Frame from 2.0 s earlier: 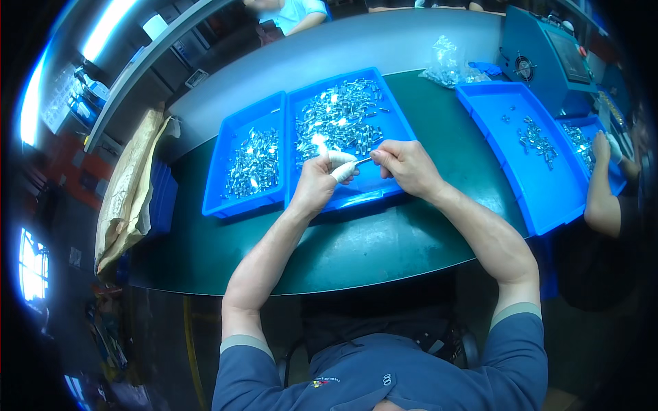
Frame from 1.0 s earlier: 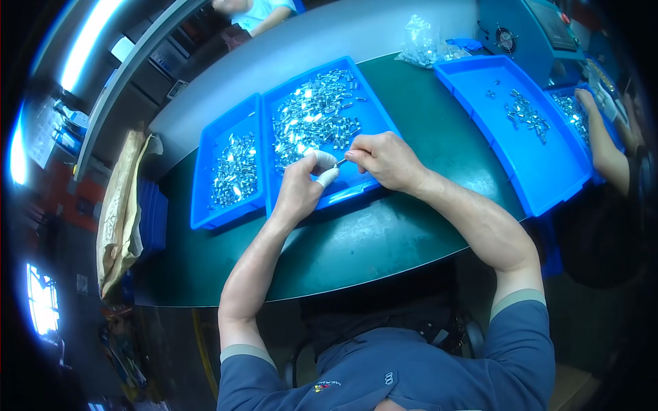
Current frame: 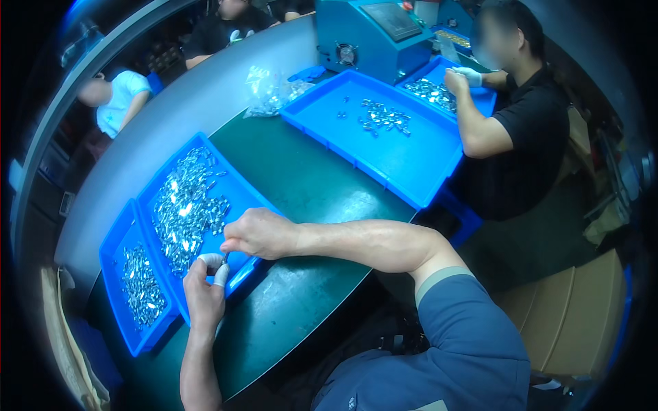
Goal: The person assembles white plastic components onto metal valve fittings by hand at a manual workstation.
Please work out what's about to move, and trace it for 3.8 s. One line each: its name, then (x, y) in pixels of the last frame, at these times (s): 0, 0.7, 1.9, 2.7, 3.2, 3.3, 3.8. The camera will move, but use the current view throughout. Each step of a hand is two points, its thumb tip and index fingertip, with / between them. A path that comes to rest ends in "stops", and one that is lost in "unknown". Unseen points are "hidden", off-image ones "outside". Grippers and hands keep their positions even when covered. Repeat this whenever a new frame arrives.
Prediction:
thin metal rod tool: (226, 255) (226, 232) (227, 229) (230, 244) (231, 246) (231, 246) (228, 232)
left hand: (227, 266)/(221, 262) (197, 263)/(189, 261) (180, 267)/(174, 261) (215, 261)/(210, 253) (227, 259)/(222, 251) (226, 259)/(221, 252) (161, 265)/(155, 256)
right hand: (225, 246)/(238, 241) (227, 222)/(243, 229) (228, 224)/(242, 230) (230, 238)/(242, 236) (231, 238)/(244, 237) (231, 237)/(244, 236) (229, 221)/(245, 229)

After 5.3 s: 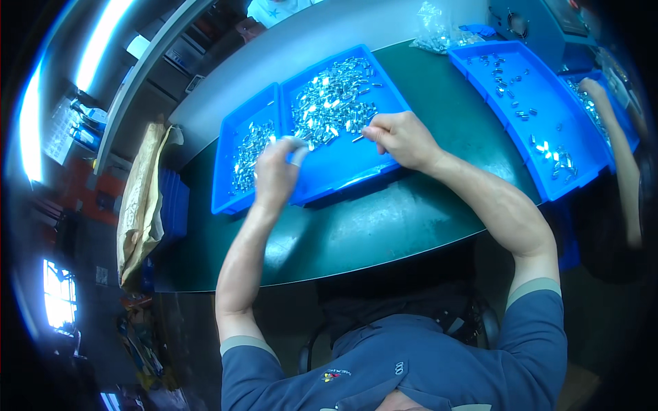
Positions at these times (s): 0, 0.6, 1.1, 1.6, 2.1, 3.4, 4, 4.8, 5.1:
thin metal rod tool: (360, 138) (358, 142) (356, 150) (356, 155) (356, 156) (355, 147) (356, 153) (355, 140) (354, 144)
small metal fitting: hidden hidden hidden hidden hidden (309, 165) (351, 157) hidden hidden
left hand: (303, 153)/(299, 144) (299, 167)/(299, 154) (331, 167)/(328, 158) (346, 167)/(343, 160) (343, 169)/(340, 163) (307, 171)/(306, 163) (351, 165)/(346, 156) (294, 155)/(291, 143) (327, 164)/(323, 155)
right hand: (364, 134)/(376, 143) (362, 134)/(373, 144) (360, 142)/(370, 147) (363, 145)/(373, 150) (360, 145)/(373, 152) (360, 139)/(373, 147) (359, 147)/(370, 151) (360, 131)/(369, 140) (359, 136)/(369, 143)

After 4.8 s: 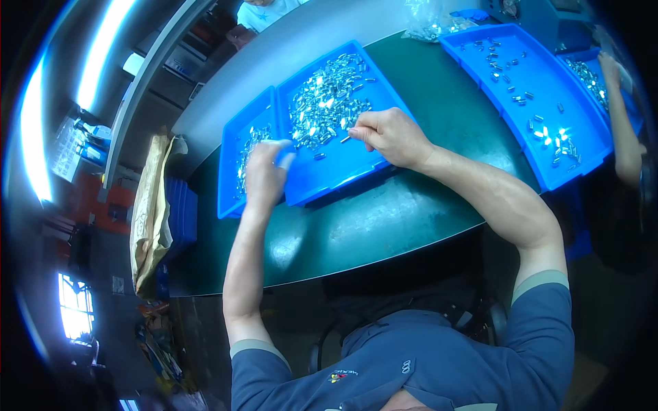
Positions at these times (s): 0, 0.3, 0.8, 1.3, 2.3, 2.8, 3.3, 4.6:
small metal fitting: (320, 155) (326, 156) (348, 152) (347, 152) hidden hidden hidden hidden
left hand: (291, 158)/(287, 147) (325, 164)/(321, 155) (348, 156)/(343, 149) (347, 160)/(343, 152) (271, 145)/(265, 137) (297, 162)/(294, 150) (340, 167)/(338, 151) (311, 158)/(306, 151)
right hand: (351, 130)/(362, 138) (351, 135)/(362, 141) (353, 149)/(364, 149) (353, 140)/(365, 145) (352, 130)/(366, 141) (352, 134)/(366, 143) (351, 142)/(364, 146) (350, 142)/(362, 144)

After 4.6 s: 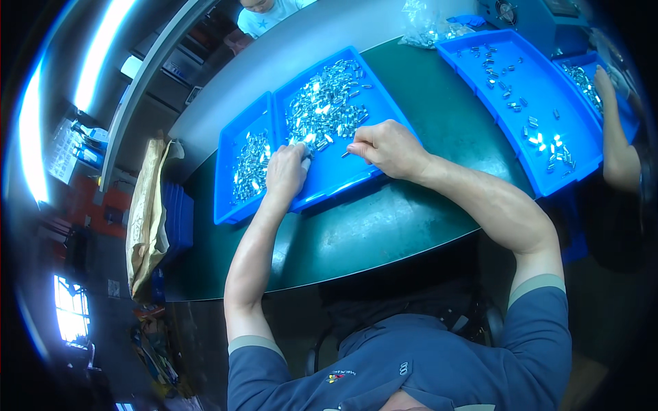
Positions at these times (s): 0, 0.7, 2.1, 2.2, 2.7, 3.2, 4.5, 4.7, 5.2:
thin metal rod tool: (347, 154) (347, 158) (349, 150) (355, 151) (360, 155) (361, 157) (388, 212) (377, 203) (340, 153)
large blue tray of metal fittings: (337, 125) (337, 125) (337, 125) (337, 125) (337, 125) (337, 125) (348, 155) (351, 165) (351, 165)
small metal fitting: hidden hidden (328, 159) (339, 157) (348, 162) (349, 163) hidden hidden (336, 161)
left hand: (308, 162)/(304, 156) (338, 171)/(336, 160) (329, 166)/(323, 159) (336, 165)/(333, 159) (346, 168)/(344, 162) (348, 169)/(343, 163) (343, 243)/(334, 243) (329, 218)/(323, 213) (328, 178)/(327, 168)
right hand: (349, 148)/(361, 150) (350, 152)/(359, 152) (352, 146)/(363, 150) (358, 146)/(366, 148) (363, 150)/(370, 151) (364, 151)/(372, 154) (387, 201)/(402, 205) (376, 187)/(392, 198) (341, 148)/(352, 157)

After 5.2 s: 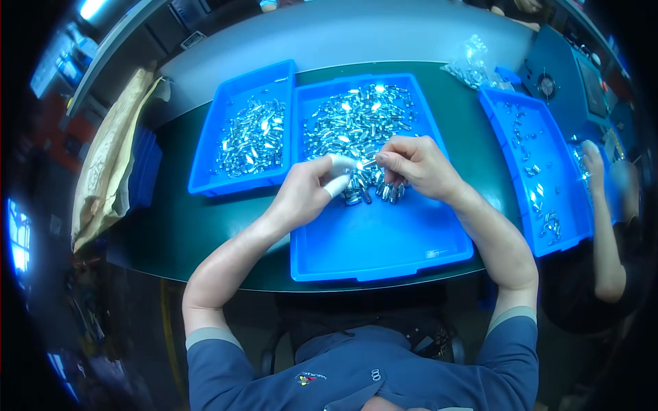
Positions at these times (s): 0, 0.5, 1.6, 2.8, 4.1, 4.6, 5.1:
thin metal rod tool: (371, 161) (373, 162) (365, 161) (380, 135) (390, 123) (374, 154) (377, 172)
left hand: (344, 181)/(345, 170) (348, 161)/(346, 153) (351, 167)/(356, 159) (405, 250)/(433, 239) (377, 176)/(382, 164) (361, 183)/(360, 169) (370, 189)/(366, 176)
right hand: (377, 157)/(380, 169) (381, 157)/(383, 166) (376, 153)/(379, 165) (389, 129)/(389, 146) (401, 118)/(397, 136) (382, 149)/(384, 160) (384, 168)/(387, 172)

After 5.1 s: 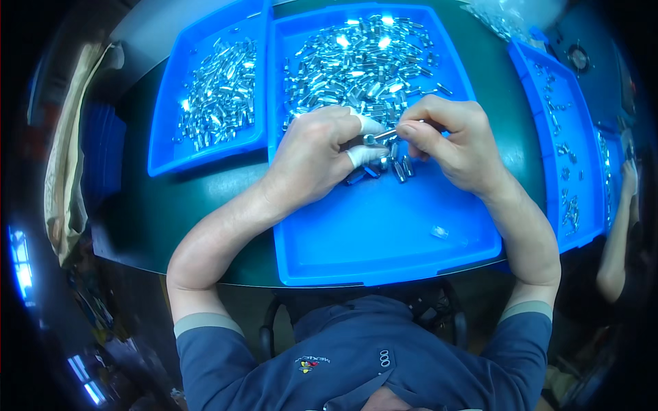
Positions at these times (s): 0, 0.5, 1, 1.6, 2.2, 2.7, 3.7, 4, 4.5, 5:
thin metal rod tool: (389, 134) (389, 128) (385, 132) (383, 115) (383, 105) (371, 124) (376, 123) (382, 101) (380, 110) (365, 156)
small metal fitting: (371, 140) (373, 132) (373, 133) (361, 117) hidden hidden hidden hidden hidden hidden
small metal fitting: hidden hidden hidden hidden hidden (344, 108) (356, 122) hidden hidden hidden
left hand: (377, 154)/(372, 135) (380, 150)/(378, 128) (372, 147)/(362, 140) (352, 137)/(349, 125) (361, 179)/(372, 162) (332, 104)/(335, 89) (349, 128)/(353, 116) (246, 89)/(237, 67) (341, 189)/(346, 178) (342, 174)/(340, 159)
right hand: (401, 129)/(403, 133) (402, 125)/(404, 125) (397, 134)/(405, 128) (397, 111)/(402, 118) (399, 97)/(400, 108) (384, 127)/(394, 128) (390, 111)/(394, 124) (395, 97)/(395, 113) (392, 105)/(395, 116) (374, 150)/(380, 149)

